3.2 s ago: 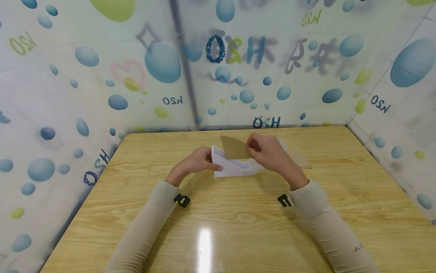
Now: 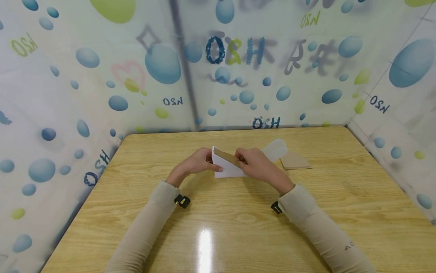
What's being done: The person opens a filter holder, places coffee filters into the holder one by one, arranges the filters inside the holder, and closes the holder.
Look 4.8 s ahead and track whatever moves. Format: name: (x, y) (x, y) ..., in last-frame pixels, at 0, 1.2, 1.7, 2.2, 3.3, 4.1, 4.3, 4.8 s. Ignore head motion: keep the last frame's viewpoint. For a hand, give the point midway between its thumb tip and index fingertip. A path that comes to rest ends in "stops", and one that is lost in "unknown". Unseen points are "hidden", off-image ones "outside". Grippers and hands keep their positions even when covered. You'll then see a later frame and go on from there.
right hand: (232, 163) (229, 168) (227, 168) (226, 168) (232, 156) (245, 143) (252, 138) (264, 130)

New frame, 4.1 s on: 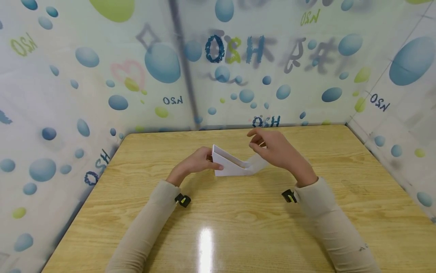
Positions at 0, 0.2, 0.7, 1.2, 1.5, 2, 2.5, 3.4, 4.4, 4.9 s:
right hand: (245, 142) (252, 136) (264, 129) (272, 128) (273, 130) (277, 127) (278, 135) (290, 155) (292, 156) (293, 156)

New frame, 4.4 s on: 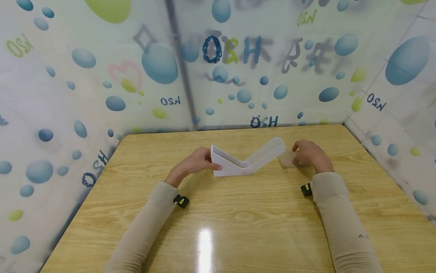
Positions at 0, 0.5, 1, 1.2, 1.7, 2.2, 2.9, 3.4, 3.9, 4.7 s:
brown paper coffee filter: (287, 158) (288, 158) (287, 158) (288, 159) (288, 158) (289, 157) (292, 154) (292, 143) (293, 128) (288, 118)
right hand: (290, 155) (291, 156) (290, 156) (290, 156) (290, 155) (292, 154) (298, 147) (297, 137) (301, 129) (297, 119)

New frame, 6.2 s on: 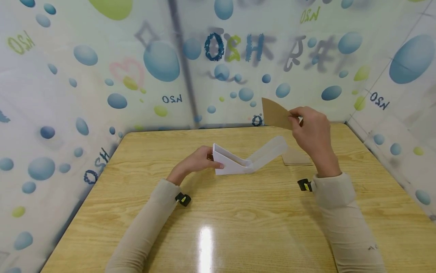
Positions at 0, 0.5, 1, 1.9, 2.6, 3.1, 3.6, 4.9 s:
brown paper coffee filter: (275, 114) (273, 115) (269, 118) (267, 119) (260, 123) (258, 125) (255, 127) (245, 136)
right hand: (286, 115) (281, 117) (277, 119) (275, 121) (268, 125) (265, 128) (262, 130) (253, 137)

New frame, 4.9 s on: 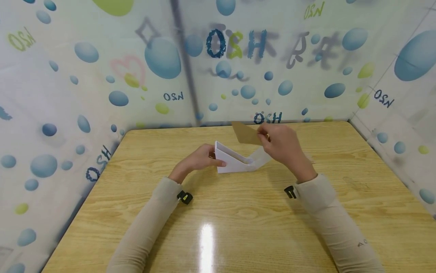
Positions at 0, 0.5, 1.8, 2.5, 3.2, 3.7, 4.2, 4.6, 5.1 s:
brown paper coffee filter: (247, 134) (238, 143) (235, 146) (233, 149) (233, 151) (232, 151) (232, 151) stops
right hand: (255, 135) (245, 142) (242, 146) (241, 150) stops

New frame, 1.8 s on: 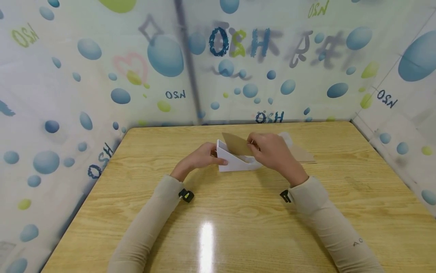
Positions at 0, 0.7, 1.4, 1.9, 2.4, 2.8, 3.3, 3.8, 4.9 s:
right hand: (244, 145) (243, 149) (241, 151) (241, 150) (242, 151) (241, 153) (242, 150) (240, 154) (238, 158)

